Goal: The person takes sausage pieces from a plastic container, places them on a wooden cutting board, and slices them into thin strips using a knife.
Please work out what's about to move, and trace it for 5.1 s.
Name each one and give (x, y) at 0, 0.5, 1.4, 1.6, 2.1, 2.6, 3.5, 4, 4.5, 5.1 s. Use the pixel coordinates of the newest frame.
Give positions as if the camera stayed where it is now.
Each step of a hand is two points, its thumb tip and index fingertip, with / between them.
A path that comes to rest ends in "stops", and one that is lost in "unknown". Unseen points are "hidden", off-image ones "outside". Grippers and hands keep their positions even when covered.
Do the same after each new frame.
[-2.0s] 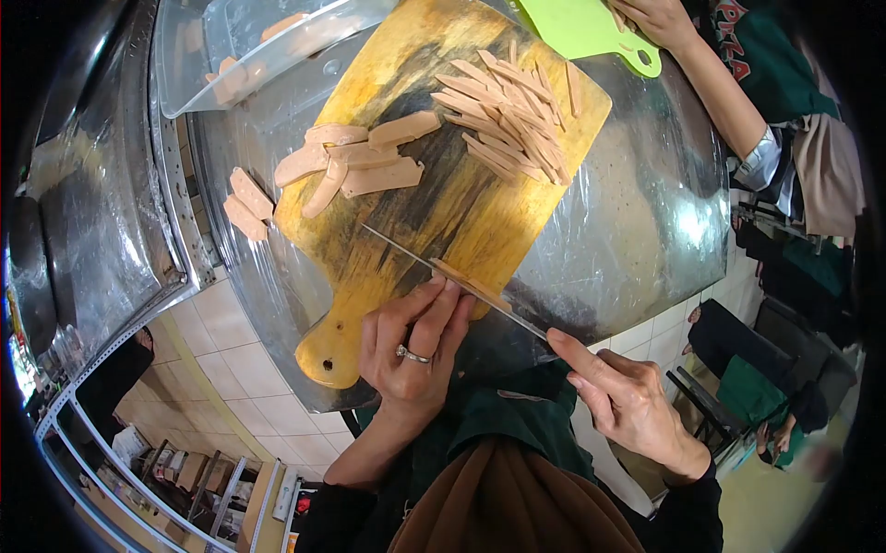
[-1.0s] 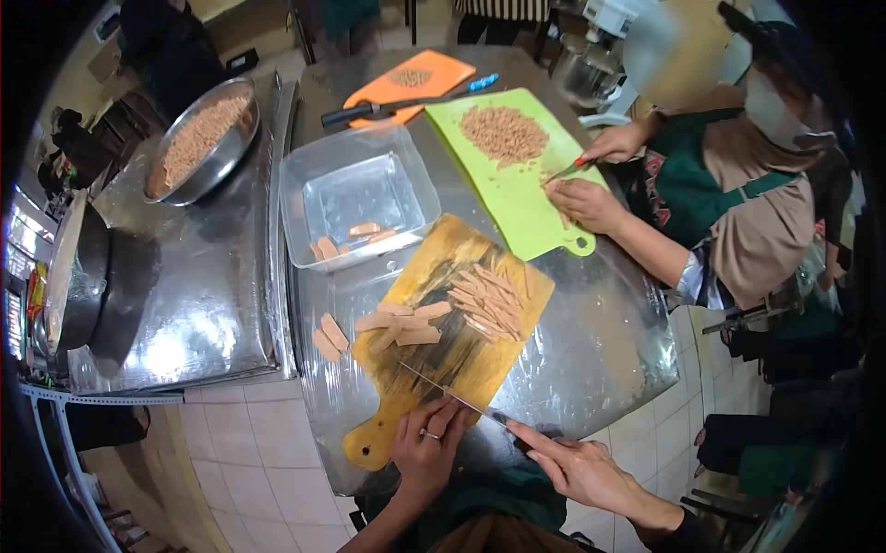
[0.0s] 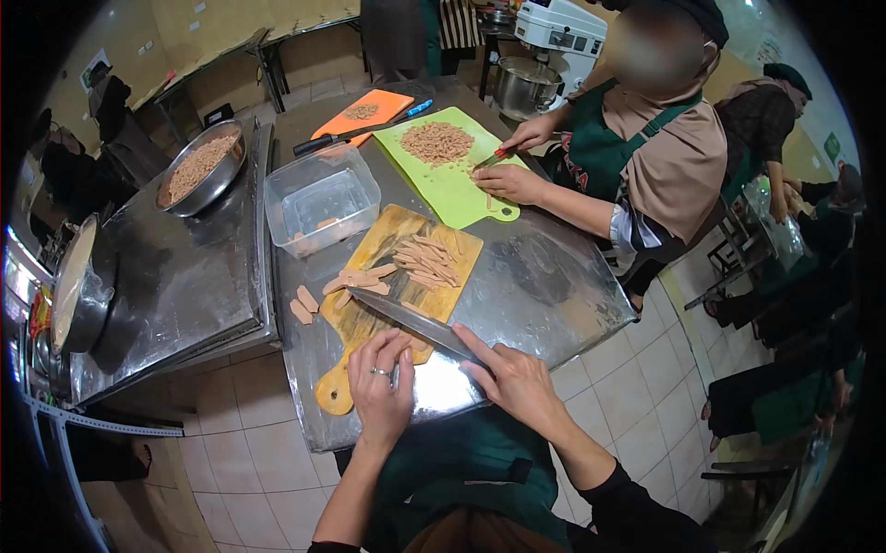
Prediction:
kitchen knife with black handle: (426, 326) (473, 191) (442, 301) (451, 298) (437, 353) (440, 361) (439, 375) (412, 348) (426, 352) (404, 343)
left hand: (404, 356)/(403, 339) (404, 345)/(406, 331) (417, 291)/(414, 275) (386, 299)/(385, 282) (408, 368)/(407, 343) (404, 374)/(405, 353) (407, 384)/(412, 363) (409, 378)/(412, 354) stops
right hand: (468, 369)/(459, 325) (498, 221)/(489, 190) (476, 327)/(463, 300) (488, 333)/(471, 301) (502, 397)/(469, 358) (513, 408)/(469, 364) (523, 407)/(470, 366) (483, 380)/(441, 341) (488, 390)/(454, 351) (471, 378)/(433, 340)

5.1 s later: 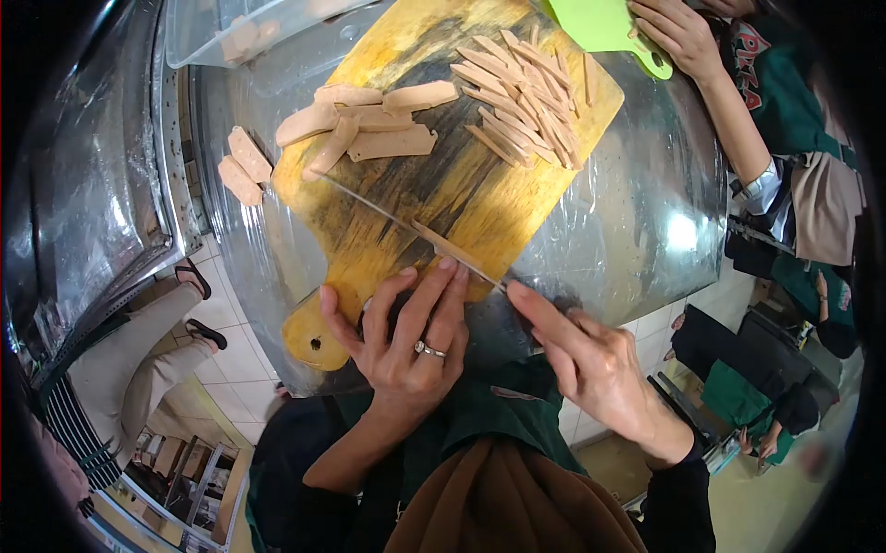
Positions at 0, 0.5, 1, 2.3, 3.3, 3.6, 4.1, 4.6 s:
kitchen knife with black handle: (446, 252) (465, 297) (531, 192) (529, 260) (473, 274) (472, 285) (447, 259) (455, 274)
flat sausage slice: (448, 252) (461, 281) (508, 157) hidden hidden hidden hidden hidden
curved sausage slice: (334, 147) (334, 147) (334, 147) (405, 258) (393, 233) (396, 238) stops
left hand: (442, 307)/(455, 277) (412, 328)/(419, 315) (444, 248)/(472, 220) (419, 276)/(400, 241) (389, 279)/(390, 246) (388, 285)/(391, 255) (387, 280)/(392, 242) (385, 281)/(388, 250)
right hand: (547, 340)/(514, 285) (559, 367)/(519, 338) (601, 262)/(570, 223) (594, 335)/(588, 287) (570, 355)/(545, 303) (578, 377)/(545, 317) (547, 332)/(508, 269) (547, 359)/(523, 304)

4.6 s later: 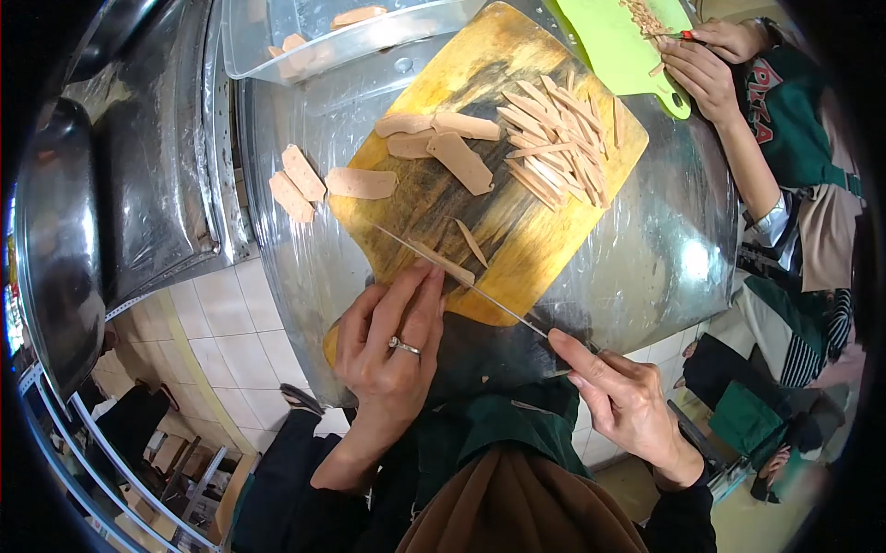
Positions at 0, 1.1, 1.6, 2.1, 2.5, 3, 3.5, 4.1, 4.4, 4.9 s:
kitchen knife with black handle: (491, 300) (485, 313) (587, 265) (573, 275) (526, 296) (527, 305) (494, 288) (514, 303) (513, 311) (507, 317)
wide flat sausage slice: (461, 162) (461, 162) (474, 166) (477, 282) (478, 275) (474, 274) (466, 270) (467, 278) (470, 287) (472, 291)
left hand: (426, 303)/(434, 275) (396, 302)/(397, 285) (456, 168)/(469, 126) (468, 284)/(464, 262) (462, 317)/(471, 294) (465, 307)/(469, 283) (468, 311)/(472, 281) (467, 309)/(467, 283) (466, 313)/(466, 289) (465, 314)/(467, 293)
right hand: (570, 380)/(554, 330) (570, 393)/(554, 349) (628, 351)/(633, 302) (618, 354)/(618, 309) (601, 377)/(592, 339) (606, 384)/(585, 338) (592, 360)/(564, 306) (602, 381)/(581, 328) (613, 393)/(581, 333) (608, 399)/(575, 335)

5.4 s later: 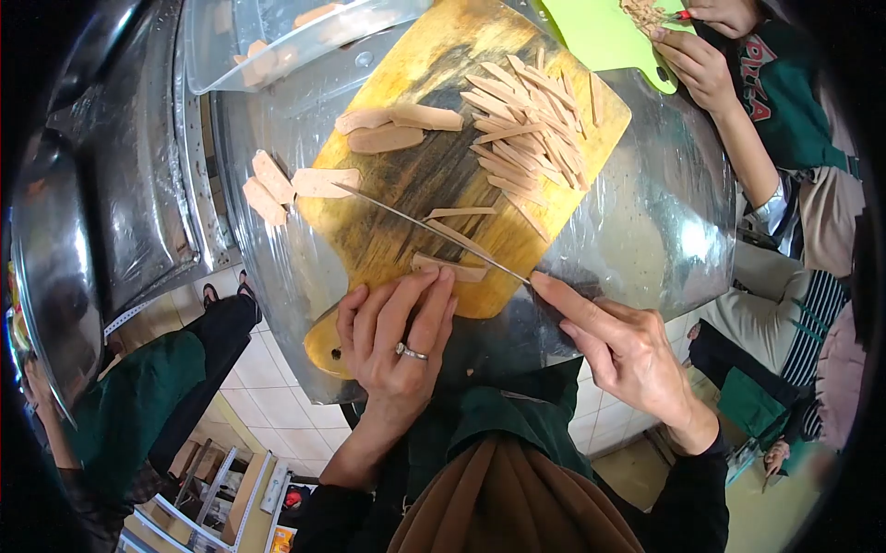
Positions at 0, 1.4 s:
kitchen knife with black handle: (465, 245) (490, 298)
right hand: (570, 330)/(542, 280) (580, 369)/(553, 327)

